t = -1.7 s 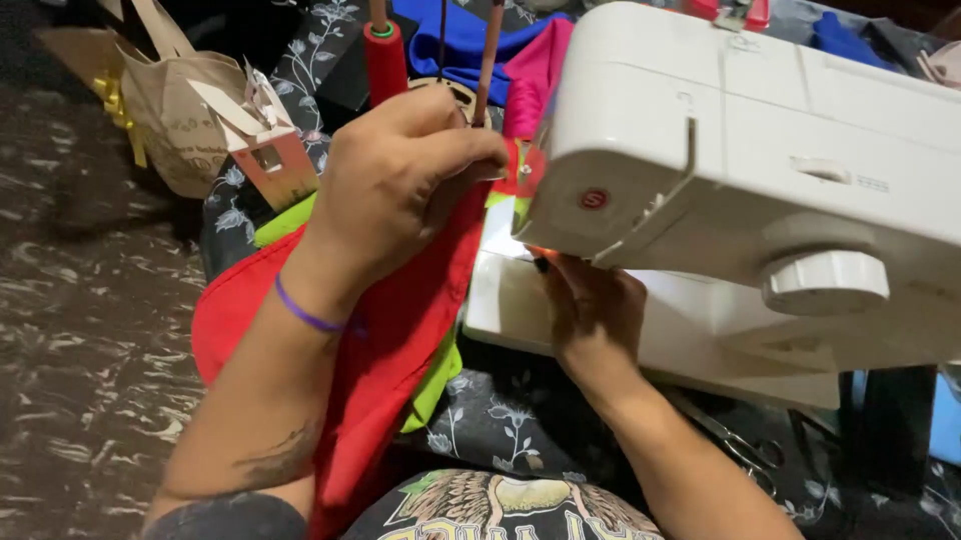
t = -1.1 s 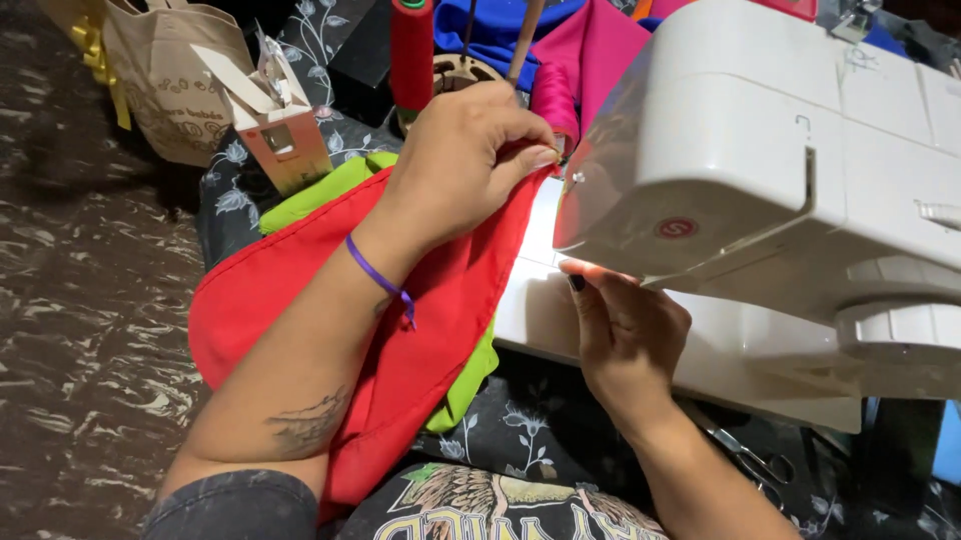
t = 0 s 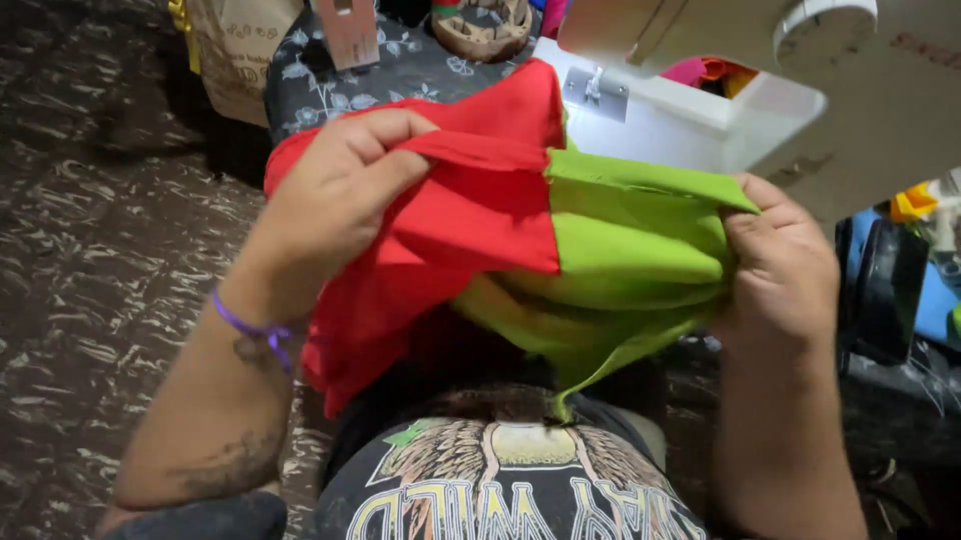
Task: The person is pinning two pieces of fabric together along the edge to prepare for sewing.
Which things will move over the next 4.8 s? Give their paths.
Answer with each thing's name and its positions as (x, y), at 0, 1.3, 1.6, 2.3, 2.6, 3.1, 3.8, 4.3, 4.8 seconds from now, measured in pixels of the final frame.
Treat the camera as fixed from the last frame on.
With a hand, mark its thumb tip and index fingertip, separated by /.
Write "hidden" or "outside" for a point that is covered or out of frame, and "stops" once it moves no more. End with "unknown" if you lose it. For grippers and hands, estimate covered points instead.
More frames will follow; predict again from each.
red and green sewn fabric: (526, 240) (590, 338) (582, 353) (608, 406) (609, 400) (592, 403) (591, 389) (584, 389) (553, 359)
left hand: (438, 152)/(460, 171) (370, 156)/(364, 180) (409, 230)/(391, 253) (642, 372)/(649, 362) (623, 364)/(612, 359) (614, 377)/(611, 363) (593, 373)/(595, 355) (574, 370)/(565, 372) (539, 338)/(533, 350)
right hand: (713, 213)/(693, 181) (854, 321)/(811, 350) (804, 414)/(820, 379) (806, 428)/(805, 462) (729, 404)/(733, 376) (643, 379)/(644, 366) (640, 390)/(639, 375) (635, 383)/(632, 368) (709, 392)/(687, 361)

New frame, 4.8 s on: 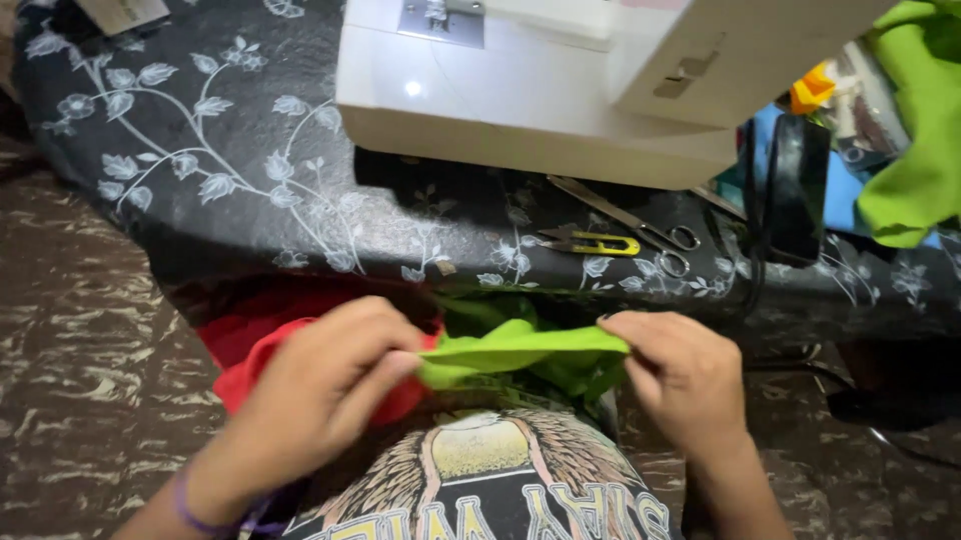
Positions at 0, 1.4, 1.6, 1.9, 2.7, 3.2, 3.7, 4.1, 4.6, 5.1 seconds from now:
red and green sewn fabric: (451, 360) (592, 354) (613, 396) (549, 355) (537, 406) (578, 402) (586, 380) (532, 412) (507, 350) (498, 346)
left hand: (411, 352)/(414, 363) (304, 344)/(287, 350) (391, 339)/(410, 319) (439, 322)/(443, 312) (513, 421)/(492, 405) (424, 403)/(406, 393) (395, 407)/(386, 396) (492, 398)/(498, 375) (442, 375)/(453, 358) (345, 273)/(361, 293)

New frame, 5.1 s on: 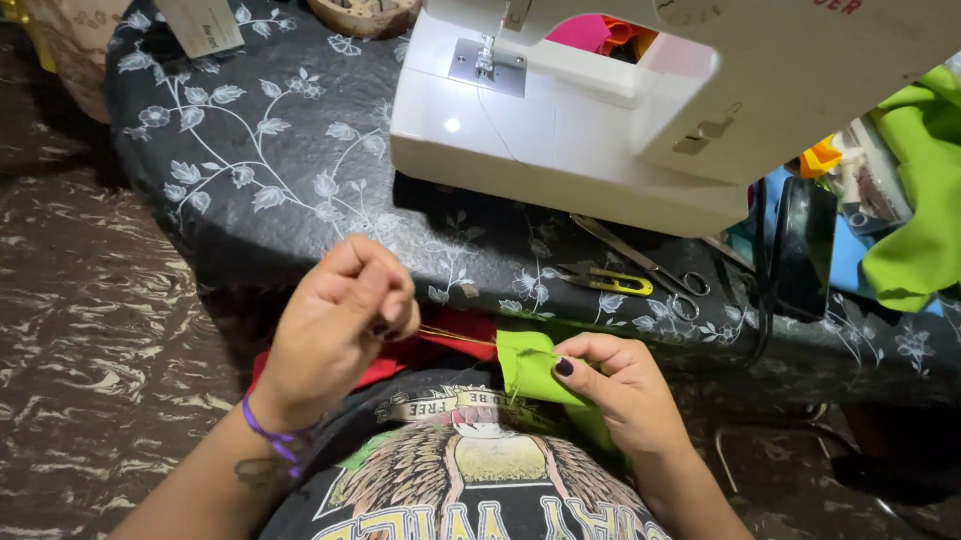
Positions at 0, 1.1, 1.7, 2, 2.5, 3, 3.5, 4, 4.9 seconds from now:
red and green sewn fabric: (518, 360) (529, 359) (527, 363) (535, 381) (527, 387) (522, 390) (513, 392) (485, 373) (453, 355)
yellow thread snips: (608, 280) (608, 280) (612, 320) (556, 342) (519, 337) (528, 336) (514, 346) (513, 337) (520, 347)
left hand: (391, 276)/(402, 295) (467, 332)/(468, 334) (476, 329)/(477, 332) (488, 332)/(482, 334) (486, 336)/(481, 343) (479, 332)/(479, 338) (475, 333)/(470, 343) (391, 313)/(388, 319) (260, 322)/(230, 337)
right hand: (557, 362)/(549, 369) (611, 325)/(618, 278) (619, 326)/(619, 314) (561, 358)/(587, 337) (517, 340)/(566, 342) (540, 343)/(579, 340) (524, 349)/(567, 347) (519, 343)/(551, 340) (498, 364)/(523, 352)

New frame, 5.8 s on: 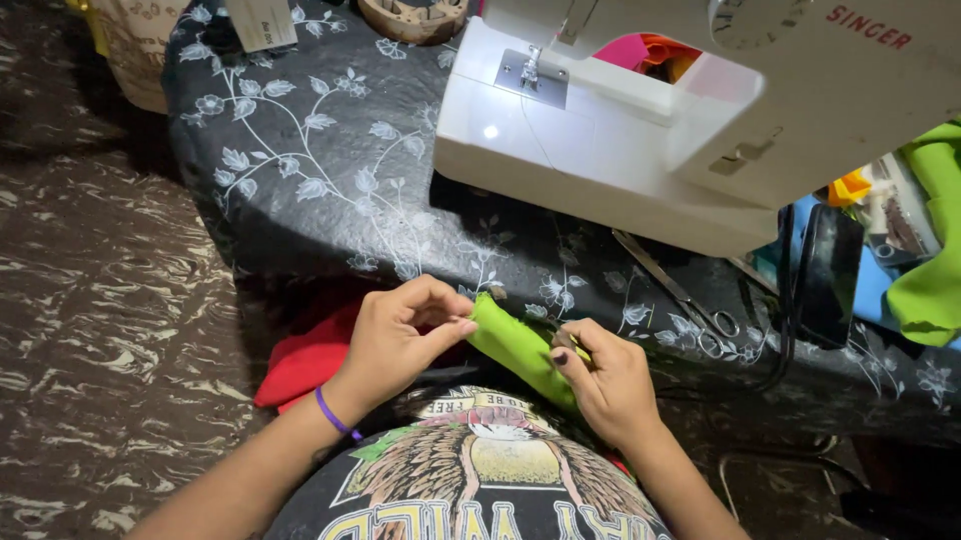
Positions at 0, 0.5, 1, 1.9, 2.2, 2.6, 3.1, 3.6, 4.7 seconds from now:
red and green sewn fabric: (503, 337) (522, 354) (527, 357) (532, 360) (543, 363) (543, 364) (536, 369) (545, 364) (524, 354)
yellow thread snips: (563, 341) (542, 335) (552, 327) (555, 331) (568, 323) (562, 337) (548, 346) (590, 330) (539, 334)
left hand: (475, 328)/(462, 319) (507, 347)/(517, 306) (512, 350)/(524, 305) (515, 351)/(528, 302) (516, 354)/(531, 307) (516, 353)/(523, 299) (516, 353)/(529, 300) (508, 350)/(524, 299) (501, 319)/(509, 310)
right hand: (555, 350)/(554, 352) (545, 352)/(556, 336) (554, 347)/(564, 329) (558, 351)/(564, 334) (586, 338)/(578, 323) (563, 357)/(575, 329) (547, 362)/(551, 332) (596, 349)/(583, 328) (543, 352)/(555, 328)

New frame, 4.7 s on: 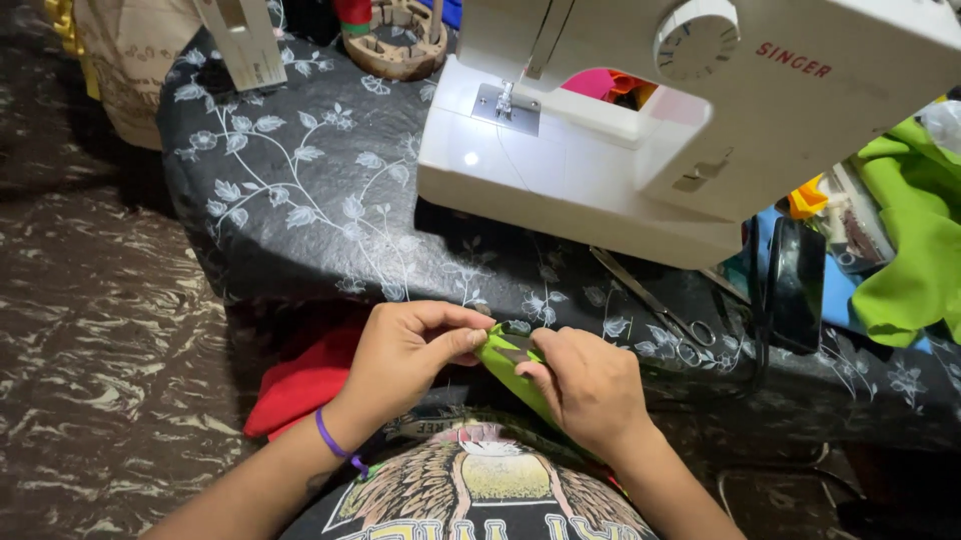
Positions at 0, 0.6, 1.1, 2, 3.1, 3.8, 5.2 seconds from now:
red and green sewn fabric: (508, 368) (502, 372) (509, 368) (478, 372) (507, 377) (492, 385) (572, 413)
yellow thread snips: (521, 348) (505, 345) (508, 340) (608, 305) stops
left hand: (484, 335)/(492, 326) (486, 337)/(491, 336) (489, 332)/(490, 333) (449, 368)/(451, 356) (474, 384)/(498, 382) (274, 274)/(269, 262) (604, 376)/(607, 353)
right hand: (526, 366)/(537, 343) (507, 354)/(528, 357) (511, 353)/(536, 354) (530, 362)/(515, 342) (528, 404)/(513, 389) (641, 408)/(635, 400) (602, 374)/(612, 360)

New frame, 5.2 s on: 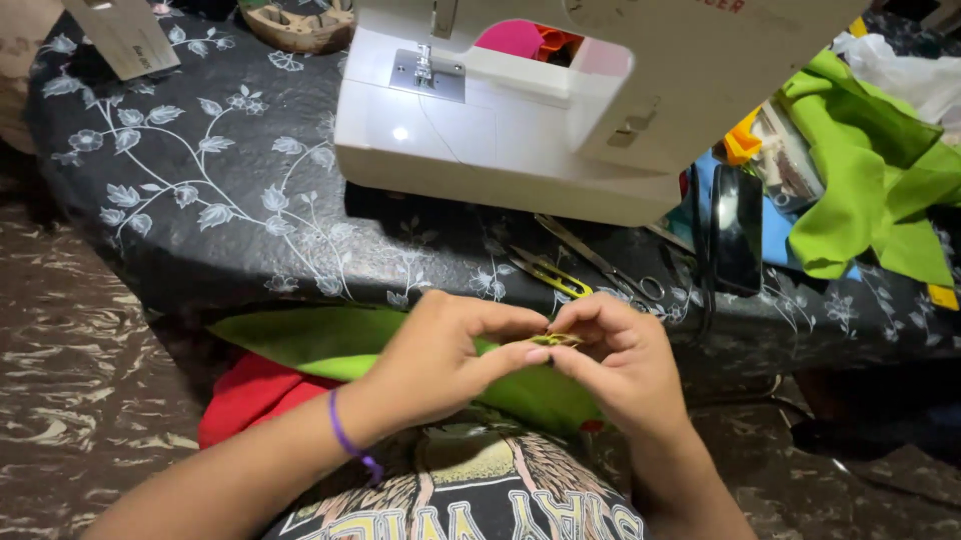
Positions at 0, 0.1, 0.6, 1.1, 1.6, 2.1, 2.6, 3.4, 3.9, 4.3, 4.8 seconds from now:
red and green sewn fabric: (518, 393) (520, 385) (508, 385) (496, 377) (488, 375) (468, 366) (489, 371) (489, 362) (488, 366) (483, 364) (445, 365)
yellow thread snips: (553, 273) (553, 273) (553, 273) (553, 273) (553, 273) (553, 273) (553, 273) (543, 322) (519, 329) (515, 337) (550, 264)
left hand: (543, 353)/(547, 328) (542, 339)/(549, 334) (525, 322)/(528, 330) (506, 311)/(510, 307) (488, 303)/(508, 309) (461, 303)/(453, 227) (476, 331)/(485, 330) (476, 309)/(487, 306) (479, 310)/(494, 307) (477, 307)/(494, 306) (294, 237)/(272, 163)
right hand: (547, 348)/(556, 334) (543, 346)/(550, 329) (535, 343)/(538, 330) (528, 347)/(533, 326) (527, 350)/(533, 328) (523, 353)/(528, 331) (557, 311)/(551, 302) (564, 321)/(550, 315) (533, 332)/(531, 328) (527, 337)/(524, 328) (557, 277)/(553, 252)

